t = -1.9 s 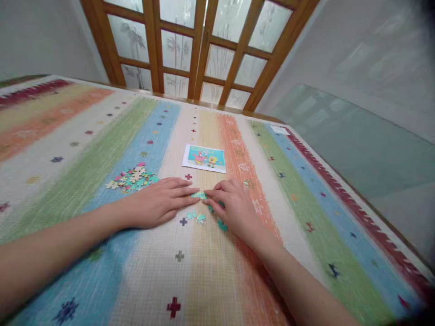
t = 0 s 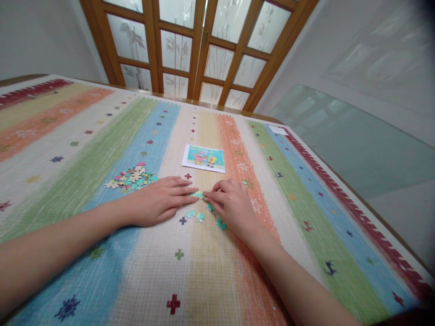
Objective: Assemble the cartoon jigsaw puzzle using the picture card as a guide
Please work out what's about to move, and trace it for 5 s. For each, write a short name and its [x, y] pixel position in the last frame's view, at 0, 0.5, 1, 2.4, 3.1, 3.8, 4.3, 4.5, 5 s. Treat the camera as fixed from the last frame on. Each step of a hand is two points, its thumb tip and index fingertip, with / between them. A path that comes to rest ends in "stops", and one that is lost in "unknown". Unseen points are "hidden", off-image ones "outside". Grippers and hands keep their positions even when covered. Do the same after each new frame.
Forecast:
right hand: [206, 198]/[203, 198] [211, 198]/[210, 200] [208, 200]/[206, 203] [236, 190]/[232, 191] [248, 189]/[236, 187] [233, 212]/[229, 212] [234, 214]/[231, 215] [237, 211]/[234, 212] [239, 202]/[224, 202]

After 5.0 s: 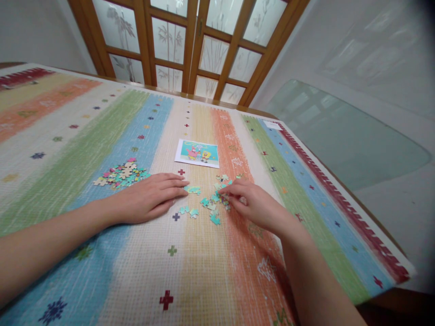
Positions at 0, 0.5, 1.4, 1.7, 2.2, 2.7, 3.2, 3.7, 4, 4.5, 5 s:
pale turquoise puzzle piece: hidden hidden hidden [238, 193] [241, 193] [246, 198] [246, 197] [246, 196] [246, 198] hidden hidden
turquoise puzzle piece: [220, 191] [224, 190] [214, 216] stops
right hand: [233, 197]/[218, 197] [233, 197]/[225, 198] [228, 214]/[209, 216] [243, 194]/[232, 195] [251, 194]/[241, 196] [258, 192]/[250, 195] [245, 211]/[240, 206] [250, 196]/[245, 196] [250, 194]/[244, 196] [247, 206]/[242, 205] [246, 206]/[244, 207]

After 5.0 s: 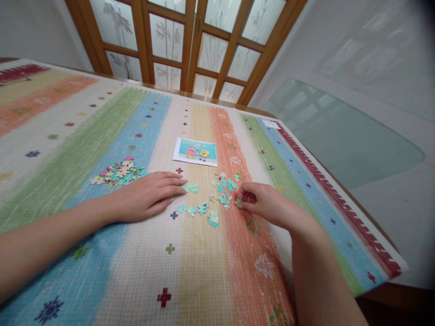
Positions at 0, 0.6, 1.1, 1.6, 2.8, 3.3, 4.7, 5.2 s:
turquoise puzzle piece: [238, 202] [221, 185] [202, 186] [198, 189] [197, 188] stops
left hand: [171, 200]/[186, 196] [172, 199]/[192, 191] [181, 206]/[197, 192] [182, 206]/[196, 193] [182, 206]/[197, 193] [182, 205]/[197, 193] [172, 199]/[188, 194] [173, 198]/[186, 193]
right hand: [244, 204]/[242, 205] [222, 185]/[224, 186] [205, 184]/[208, 187] [202, 185]/[204, 188] [204, 192]/[202, 193] [226, 174]/[224, 178] [244, 175]/[239, 177] [230, 208]/[230, 204]

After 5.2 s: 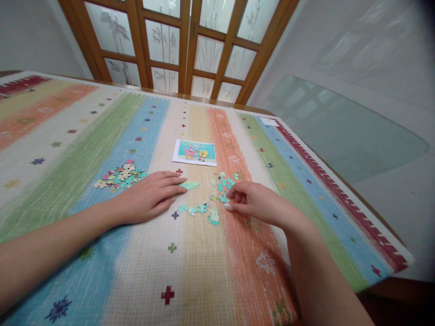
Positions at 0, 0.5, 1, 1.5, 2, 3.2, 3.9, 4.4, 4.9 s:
turquoise patterned puzzle piece: [227, 202] [229, 202] [217, 185] [200, 184] stops
right hand: [230, 206]/[230, 203] [231, 209]/[233, 207] [216, 188]/[216, 183] [203, 184]/[199, 184] [203, 182]/[200, 182] [202, 187]/[202, 186] [200, 188]/[201, 187] [226, 173]/[220, 173] [224, 181]/[219, 181]

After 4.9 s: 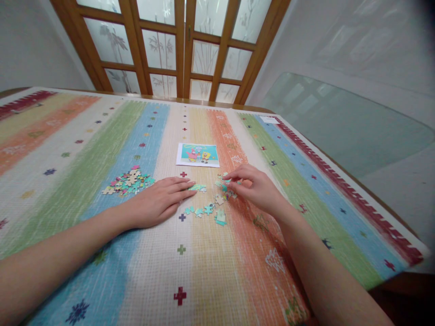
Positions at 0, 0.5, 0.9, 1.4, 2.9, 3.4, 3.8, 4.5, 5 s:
turquoise puzzle piece: [199, 212] [199, 212] [201, 217] [207, 216] [208, 187] stops
right hand: [228, 182]/[223, 182] [201, 217]/[198, 210] [199, 222]/[202, 216] [208, 222]/[205, 215] [211, 190]/[204, 186] [213, 190]/[210, 186] [210, 192]/[208, 193] [226, 177]/[220, 178] [254, 164]/[249, 166]

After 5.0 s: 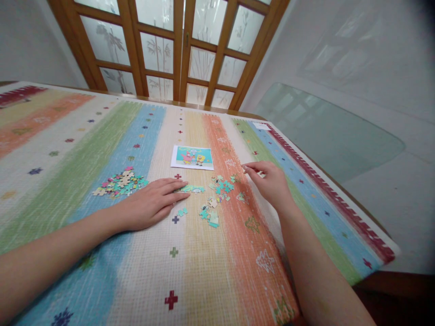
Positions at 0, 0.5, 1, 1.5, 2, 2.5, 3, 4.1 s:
green-turquoise puzzle piece: [233, 178] [233, 178] [233, 178] [233, 179] [233, 178] [218, 181] [203, 186] [204, 188]
right hand: [246, 167]/[242, 169] [246, 171]/[242, 174] [245, 172]/[241, 175] [236, 181]/[232, 178] [232, 181]/[236, 180] [220, 182]/[222, 182] [205, 185]/[204, 186] [205, 191]/[205, 186]

